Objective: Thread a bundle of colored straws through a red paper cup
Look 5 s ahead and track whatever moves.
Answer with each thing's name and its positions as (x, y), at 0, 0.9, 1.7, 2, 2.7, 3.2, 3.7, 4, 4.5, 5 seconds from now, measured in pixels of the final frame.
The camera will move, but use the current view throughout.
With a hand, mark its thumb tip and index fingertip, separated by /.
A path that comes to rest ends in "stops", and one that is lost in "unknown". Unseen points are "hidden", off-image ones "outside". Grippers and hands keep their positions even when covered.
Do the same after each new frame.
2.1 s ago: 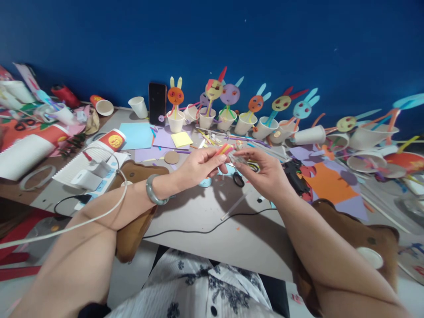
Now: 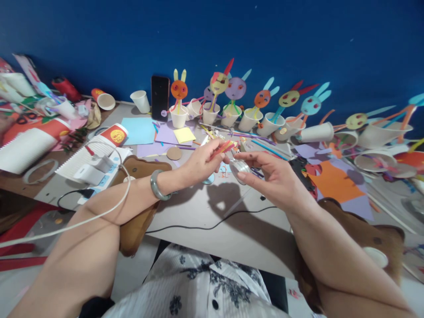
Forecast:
bundle of colored straws: (222, 149) (221, 148) (217, 157) (215, 157) (211, 161) (210, 161) (208, 156) (210, 157) (216, 165) (214, 177)
roll of clear tape: (240, 166) (241, 165) (228, 167) (227, 167) (226, 172) (223, 171) (221, 167) (224, 169) (224, 182) (226, 193)
black-handled scissors: (239, 176) (239, 176) (239, 176) (244, 169) (246, 167) (249, 171) (266, 158) (267, 167) (262, 180) (260, 185)
left hand: (232, 152)/(228, 152) (234, 146)/(225, 153) (225, 154)/(224, 160) (224, 154)/(226, 156) (227, 152)/(228, 154) (225, 151)/(226, 153) (225, 147)/(225, 151) (227, 146)/(225, 150) (237, 156)/(228, 161) (242, 169)/(230, 169)
right hand: (234, 172)/(232, 156) (236, 168)/(233, 156) (245, 169)/(249, 167) (245, 173)/(249, 172) (251, 173)/(248, 166) (257, 179)/(252, 173) (267, 168)/(274, 154) (265, 183)/(267, 162) (262, 190)/(263, 173) (259, 199)/(264, 181)

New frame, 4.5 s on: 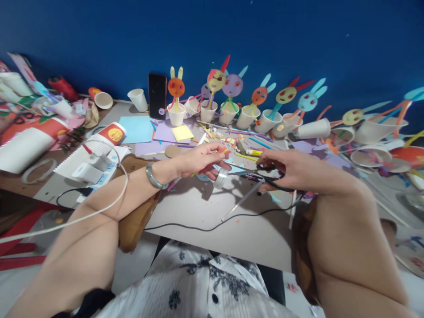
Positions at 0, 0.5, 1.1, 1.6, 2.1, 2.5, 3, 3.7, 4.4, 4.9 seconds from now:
bundle of colored straws: (213, 162) (211, 173) (212, 172) (212, 162) (210, 161) (209, 160) (209, 162) (208, 158) (208, 154) (206, 153)
roll of clear tape: (221, 178) (222, 189) (223, 190) (225, 180) (224, 177) (224, 175) (224, 177) (223, 172) (227, 161) (255, 146)
black-handled scissors: (255, 174) (252, 178) (252, 177) (248, 159) (236, 166) stops
left hand: (234, 153)/(225, 157) (238, 165)/(226, 165) (236, 163)/(227, 165) (231, 152)/(226, 155) (226, 150)/(224, 152) (228, 147)/(224, 152) (232, 150)/(227, 154) (225, 146)/(226, 147) (222, 142)/(222, 143) (222, 140)/(218, 144)
right hand: (259, 185)/(260, 169) (255, 194)/(261, 177) (261, 195)/(268, 177) (239, 163)/(252, 155) (245, 170)/(248, 169) (234, 168)/(239, 163) (232, 166)/(229, 171) (238, 168)/(225, 163) (224, 169)/(235, 170) (251, 153)/(259, 153)

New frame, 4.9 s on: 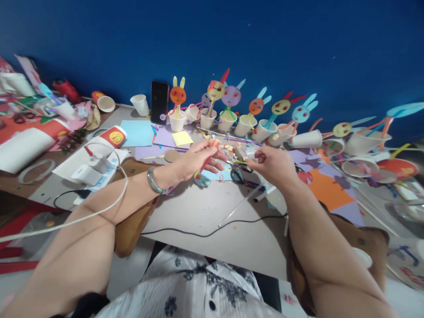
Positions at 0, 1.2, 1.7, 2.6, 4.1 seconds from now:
bundle of colored straws: (205, 159) (224, 167) (225, 168) (225, 173) (222, 175)
roll of clear tape: (252, 154) (242, 154) stops
left hand: (220, 146)/(217, 150) (235, 165)/(230, 170) (237, 171)/(229, 175) (238, 180)/(225, 182) (237, 165)/(227, 166)
right hand: (248, 160)/(255, 160) (232, 169)/(231, 170) (230, 168)/(231, 171) (226, 168)/(235, 172) (216, 177)/(217, 183)

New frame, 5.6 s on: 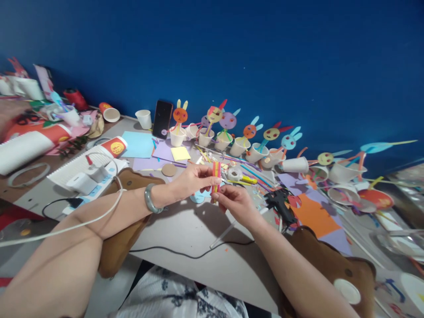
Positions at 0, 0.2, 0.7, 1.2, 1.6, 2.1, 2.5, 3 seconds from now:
bundle of colored straws: (216, 180) (215, 182) (221, 195) (225, 197) (224, 194) (222, 193) (217, 194) (214, 193)
left hand: (226, 180)/(215, 185) (227, 185)/(213, 188) (227, 200)/(221, 204) (230, 205)/(220, 207) (229, 203)/(217, 207) (223, 202)/(211, 209) (222, 201)/(211, 208) (224, 199)/(211, 205)
right hand: (210, 193)/(214, 202) (211, 194)/(216, 198) (226, 183)/(227, 192) (230, 183)/(231, 189) (228, 180)/(229, 191) (227, 183)/(226, 197) (224, 182)/(223, 193) (219, 178)/(221, 187)

